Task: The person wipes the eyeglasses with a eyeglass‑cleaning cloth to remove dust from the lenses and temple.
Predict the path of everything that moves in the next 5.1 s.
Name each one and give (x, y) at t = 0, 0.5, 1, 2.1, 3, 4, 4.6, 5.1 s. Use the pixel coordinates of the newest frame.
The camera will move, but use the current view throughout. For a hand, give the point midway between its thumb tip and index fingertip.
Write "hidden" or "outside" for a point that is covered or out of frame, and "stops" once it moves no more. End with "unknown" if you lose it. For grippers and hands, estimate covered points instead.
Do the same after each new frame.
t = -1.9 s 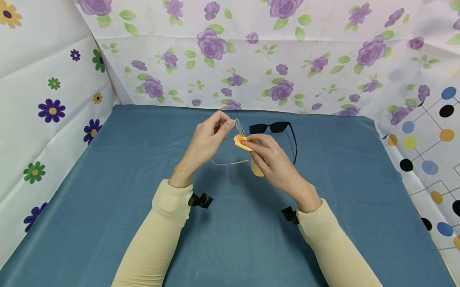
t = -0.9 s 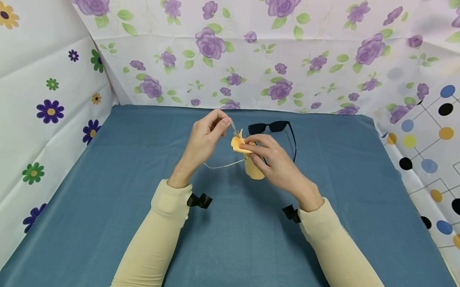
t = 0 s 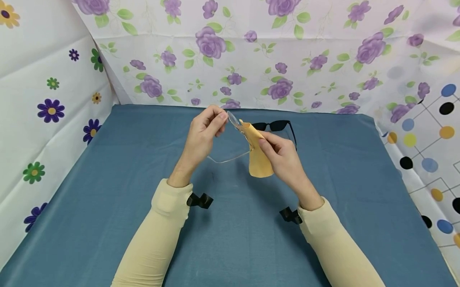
yellow cleaning cloth: (257, 151) (257, 149) (257, 150) (260, 149) (254, 149) (253, 148) (246, 146) (245, 146)

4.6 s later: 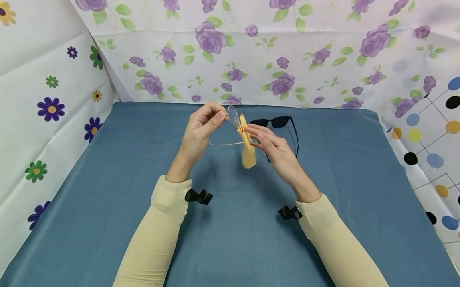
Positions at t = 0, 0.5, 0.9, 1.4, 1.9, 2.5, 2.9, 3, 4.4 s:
thin metal-framed eyeglasses: (238, 128) (240, 128) (242, 130) (242, 130) (241, 136) (240, 138) (237, 135) stops
yellow cleaning cloth: (247, 143) (246, 144) (255, 146) (259, 147) (250, 157) (251, 157) (250, 159) (249, 160) (248, 165)
left hand: (223, 118) (225, 118) (222, 117) (221, 117) (224, 119) (223, 118) (219, 115) (219, 115) (217, 110)
right hand: (247, 132) (248, 133) (253, 133) (255, 133) (244, 142) (247, 142) (245, 145) (244, 146) (243, 150)

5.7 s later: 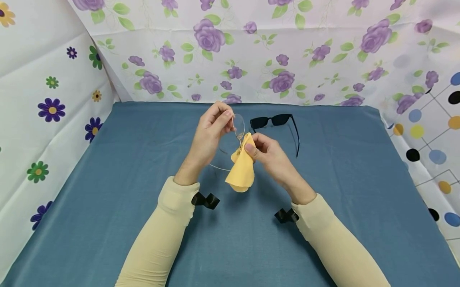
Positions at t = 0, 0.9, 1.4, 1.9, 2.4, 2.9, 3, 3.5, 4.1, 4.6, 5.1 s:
left hand: (229, 116) (217, 108) (226, 114) (226, 114) (228, 115) (219, 109) (218, 109) (227, 115) (223, 112) (230, 116) (229, 116)
right hand: (241, 146) (236, 150) (238, 148) (235, 152) (238, 148) (237, 151) (236, 151) (236, 150) (237, 149) (235, 153) (234, 154)

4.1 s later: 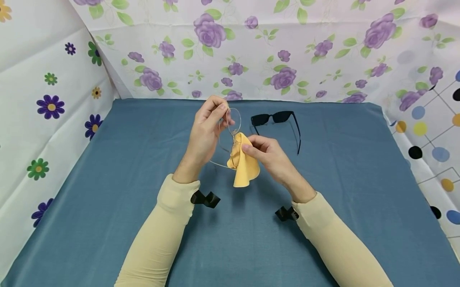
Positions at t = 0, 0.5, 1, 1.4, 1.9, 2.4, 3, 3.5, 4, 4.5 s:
thin metal-framed eyeglasses: (234, 135) (236, 137) (236, 137) (234, 135) (228, 130) (226, 129) (227, 129) (234, 128) (227, 125) (224, 120)
yellow cleaning cloth: (244, 161) (243, 164) (243, 164) (245, 162) (239, 166) (242, 166) (244, 156) (244, 151) (238, 150) (245, 151)
left hand: (224, 109) (231, 113) (230, 113) (224, 110) (213, 104) (208, 101) (210, 102) (226, 109) (211, 102) (200, 97)

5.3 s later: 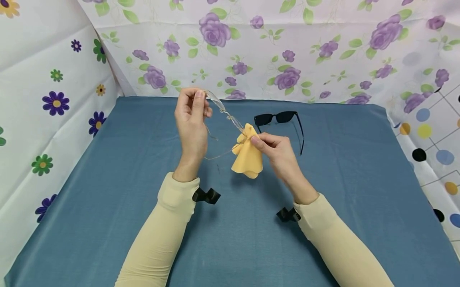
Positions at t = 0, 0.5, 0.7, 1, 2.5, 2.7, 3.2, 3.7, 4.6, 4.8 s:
thin metal-framed eyeglasses: (227, 115) (235, 115) (243, 109) (253, 107) (249, 119) (247, 120) (244, 123) (242, 122) (247, 124) (248, 125)
yellow cleaning cloth: (247, 153) (252, 153) (264, 146) (278, 137) (278, 130) (277, 130) (275, 131) (274, 132) (278, 129) (279, 128)
left hand: (203, 95) (210, 97) (215, 98) (223, 104) (244, 120) (244, 122) (243, 126) (240, 124) (245, 128) (245, 129)
right hand: (246, 140) (249, 137) (262, 128) (277, 121) (273, 125) stops

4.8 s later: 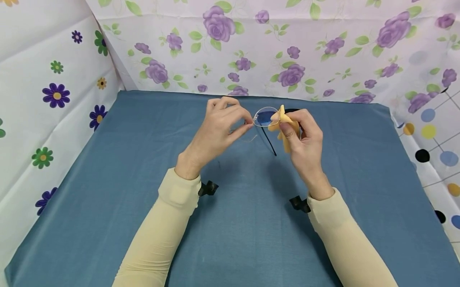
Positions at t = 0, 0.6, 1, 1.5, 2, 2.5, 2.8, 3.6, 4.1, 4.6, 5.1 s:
thin metal-framed eyeglasses: (252, 122) (249, 120) (249, 121) (250, 121) (247, 116) (243, 111) (249, 118) (249, 120) (250, 120) (242, 110) (247, 114)
yellow cleaning cloth: (283, 126) (282, 129) (282, 129) (284, 129) (279, 132) (278, 133) (279, 132) stops
left hand: (249, 127) (246, 124) (246, 124) (247, 124) (244, 119) (240, 114) (245, 121) (247, 121) (247, 121) (240, 113) (245, 116)

